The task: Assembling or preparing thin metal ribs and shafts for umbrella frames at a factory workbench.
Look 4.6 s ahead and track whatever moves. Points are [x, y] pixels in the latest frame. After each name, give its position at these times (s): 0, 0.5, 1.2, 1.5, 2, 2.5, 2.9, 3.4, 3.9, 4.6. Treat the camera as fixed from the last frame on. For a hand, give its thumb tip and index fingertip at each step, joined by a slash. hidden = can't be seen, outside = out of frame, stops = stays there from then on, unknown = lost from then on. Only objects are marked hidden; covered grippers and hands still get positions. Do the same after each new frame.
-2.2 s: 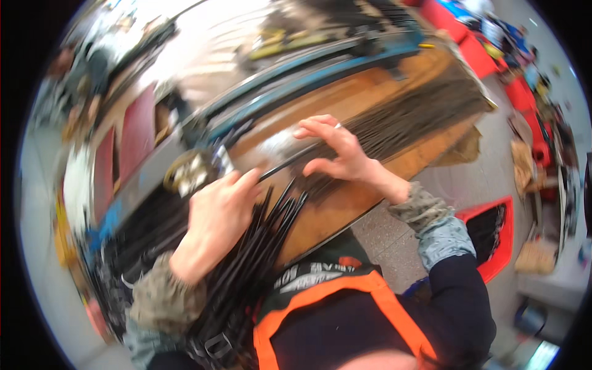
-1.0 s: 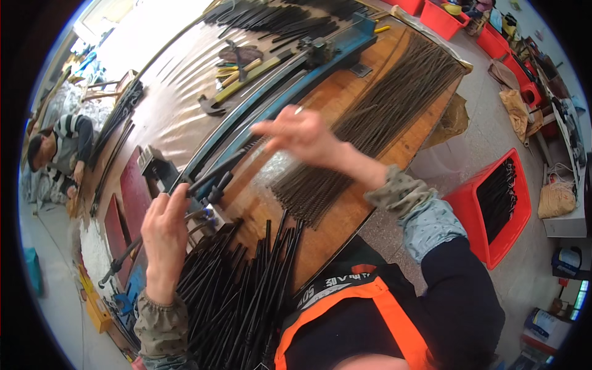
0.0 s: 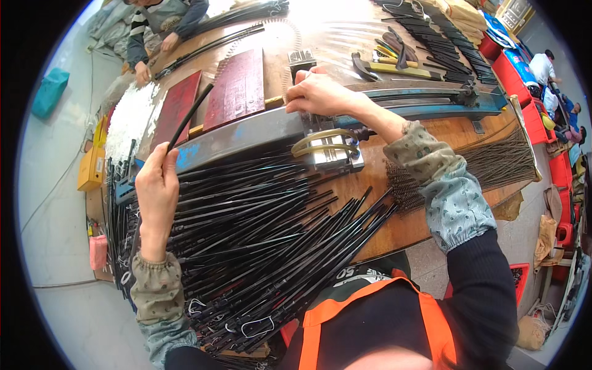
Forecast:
black umbrella shaft: [162, 159] [167, 158] [228, 122] [223, 126] [225, 126] [235, 122] [240, 116] hidden hidden hidden
black umbrella shaft: hidden hidden hidden hidden hidden hidden hidden hidden [327, 232] [342, 202]
long coil spring: [264, 23] [264, 33] [385, 95] [380, 94] hidden hidden hidden hidden hidden hidden
long coil spring: hidden hidden hidden hidden hidden hidden hidden hidden [441, 164] [454, 175]
metal sliding carriage of the press: [465, 96] [465, 96] [458, 94] [453, 93] [460, 94] [468, 95] stops
left hand: [174, 149]/[169, 144] [183, 141]/[177, 137] [292, 106]/[275, 105] [294, 106]/[282, 104] [295, 108]/[287, 107] [293, 108]/[282, 110] [281, 100]/[277, 98] [352, 219]/[343, 220] [355, 210]/[352, 209] [369, 197]/[370, 193]
right hand: [290, 106]/[292, 102] [291, 106]/[292, 101] [442, 90]/[442, 88] [439, 90]/[441, 89] [422, 102]/[419, 93] [381, 140]/[378, 128] [385, 173]/[387, 150] [393, 159]/[397, 156] [403, 168]/[405, 160] [408, 183]/[404, 174]

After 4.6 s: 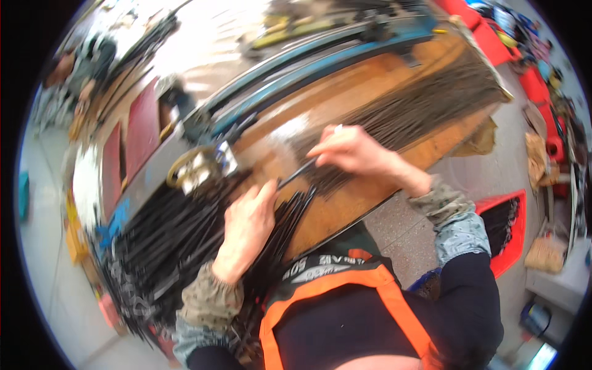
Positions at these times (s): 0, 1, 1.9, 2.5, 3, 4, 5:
black umbrella shaft: [245, 213] [266, 99] [155, 148] [94, 226] [102, 227] [131, 183] [127, 177]
long coil spring: [379, 129] [421, 80] [308, 73] [117, 74] [156, 110] hidden hidden
left hand: [274, 196]/[273, 190] [294, 99]/[306, 84] [166, 138]/[168, 123] [97, 219]/[93, 213] [107, 212]/[103, 205] [170, 136]/[167, 141] [155, 165]/[153, 160]
right hand: [320, 160]/[311, 153] [395, 67]/[399, 54] [301, 87]/[293, 67] [161, 130]/[162, 125] [236, 75]/[231, 78] [289, 98]/[275, 88] [341, 189]/[337, 183]

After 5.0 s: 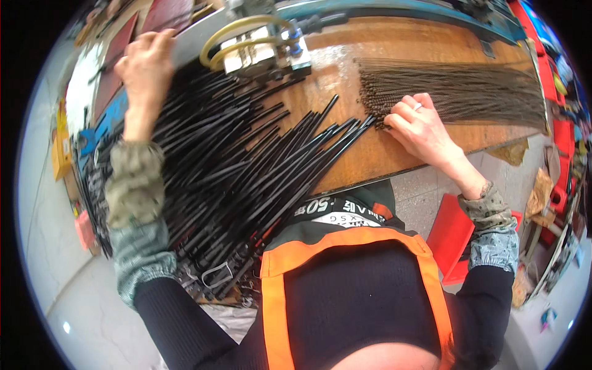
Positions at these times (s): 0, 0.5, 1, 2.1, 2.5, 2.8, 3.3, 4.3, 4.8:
black umbrella shaft: hidden [277, 198] [282, 166] outside [366, 11] outside [116, 5] [84, 117] [142, 60]
long coil spring: [444, 116] [450, 94] [460, 105] [516, 81] [493, 80] [469, 71] outside outside outside
metal sliding carriage of the press: [478, 8] [478, 8] [478, 8] [478, 8] [478, 8] [478, 8] [478, 8] [478, 8] outside
left hand: [181, 41]/[180, 35] [331, 146]/[319, 143] [349, 127]/[342, 120] [396, 22]/[420, 12] [381, 30]/[410, 19] [340, 6]/[358, 2] outside [95, 100]/[92, 83] [212, 15]/[207, 16]
right hand: [394, 131]/[395, 123] [378, 99]/[380, 97] [400, 102]/[380, 87] [517, 70]/[522, 70] [474, 50]/[490, 37] [435, 45]/[445, 20] [417, 13]/[414, 2] outside outside

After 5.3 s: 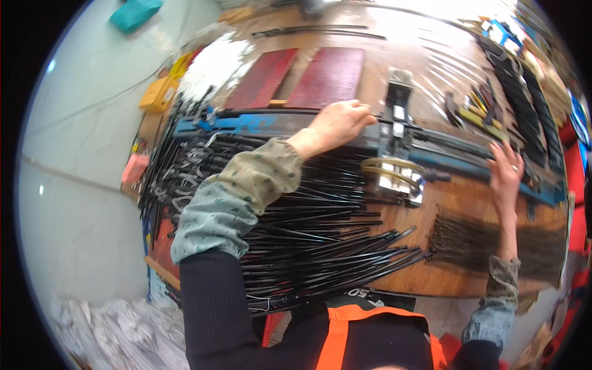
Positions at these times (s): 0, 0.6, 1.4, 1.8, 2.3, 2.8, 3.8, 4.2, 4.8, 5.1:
black umbrella shaft: hidden hidden hidden [334, 286] [338, 237] [440, 156] [414, 155] [422, 163] [417, 156] [419, 162]
long coil spring: hidden hidden [476, 258] [491, 257] [490, 261] [527, 244] [520, 228] [523, 233] [522, 239] [519, 234]
metal sliding carriage of the press: [528, 172] [541, 182] stops
left hand: [370, 121]/[365, 117] [365, 119]/[357, 117] [370, 261]/[365, 260] [386, 276]/[389, 266] [402, 247]/[407, 241] [469, 187]/[481, 181] [447, 184]/[462, 176] [450, 182]/[466, 180] [442, 180]/[458, 174] [441, 182]/[458, 176]
right hand: [493, 162]/[492, 147] [437, 185]/[440, 174] [437, 259]/[436, 253] [445, 238]/[438, 239] [440, 250]/[442, 234] [510, 212]/[527, 200] [514, 194]/[515, 192] [519, 201]/[518, 203] [538, 260]/[544, 255] [534, 279]/[534, 278]

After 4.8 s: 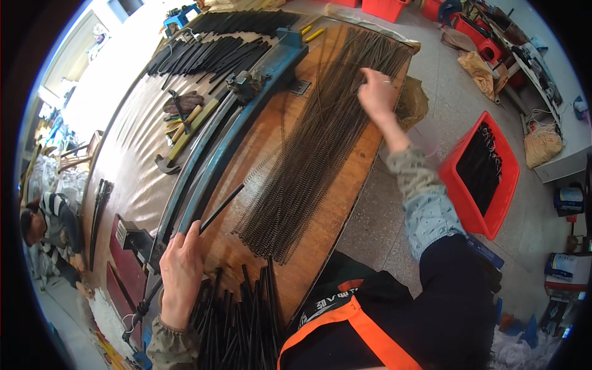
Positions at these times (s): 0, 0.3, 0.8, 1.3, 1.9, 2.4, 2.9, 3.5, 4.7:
black umbrella shaft: [180, 248] [187, 246] [178, 257] [210, 303] [217, 301] stops
black umbrella shaft: hidden hidden hidden hidden hidden [252, 345] [235, 341] hidden [122, 324]
long coil spring: [310, 125] [310, 122] [301, 131] [297, 178] hidden hidden hidden hidden hidden
long coil spring: hidden hidden hidden hidden [316, 206] [296, 223] [293, 224] hidden [153, 230]
left hand: [197, 241]/[196, 221] [198, 242]/[197, 222] [189, 254]/[188, 234] [224, 294]/[220, 275] [257, 320]/[252, 318] [256, 326]/[245, 312] [249, 319]/[240, 306] [198, 184]/[199, 178] [125, 312]/[113, 298]
right hand: [365, 86]/[363, 75] [393, 88]/[392, 87] [370, 97]/[356, 77] [305, 233]/[310, 222] [292, 253]/[287, 248] [259, 276]/[252, 268] [266, 278]/[247, 276] [252, 103]/[233, 90] [199, 192]/[188, 185]

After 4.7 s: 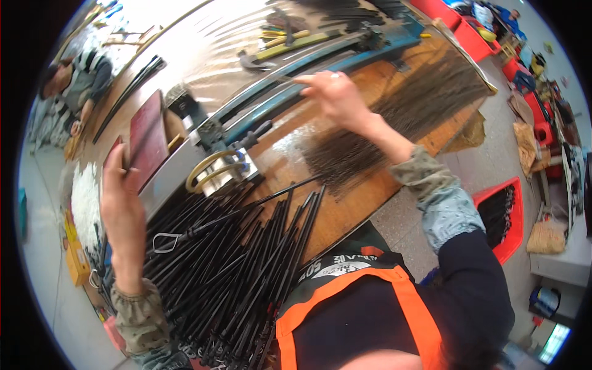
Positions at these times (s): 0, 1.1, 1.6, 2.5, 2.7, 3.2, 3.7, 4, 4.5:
black umbrella shaft: [120, 185] [114, 239] [109, 240] [142, 192] [144, 189] [149, 182] [144, 192] [150, 183] [146, 156]
long coil spring: [240, 92] [135, 77] [137, 104] [268, 86] hidden hidden hidden hidden hidden
metal sliding carriage of the press: [368, 38] [368, 38] [368, 38] [351, 44] [319, 58] [229, 113] stops
left hand: [133, 172]/[131, 146] [119, 226]/[110, 212] [115, 230]/[108, 215] [190, 144]/[184, 144] [187, 145]/[182, 148] [188, 146]/[182, 150] [186, 144]/[180, 152] [187, 144]/[182, 152] [202, 204]/[198, 189]
right hand: [302, 89]/[295, 77] [173, 118]/[173, 118] [213, 106]/[213, 109] [333, 50]/[332, 46] [320, 83]/[306, 73] [284, 131]/[280, 122] [277, 120]/[280, 117] [275, 129]/[270, 124] [319, 170]/[313, 167]

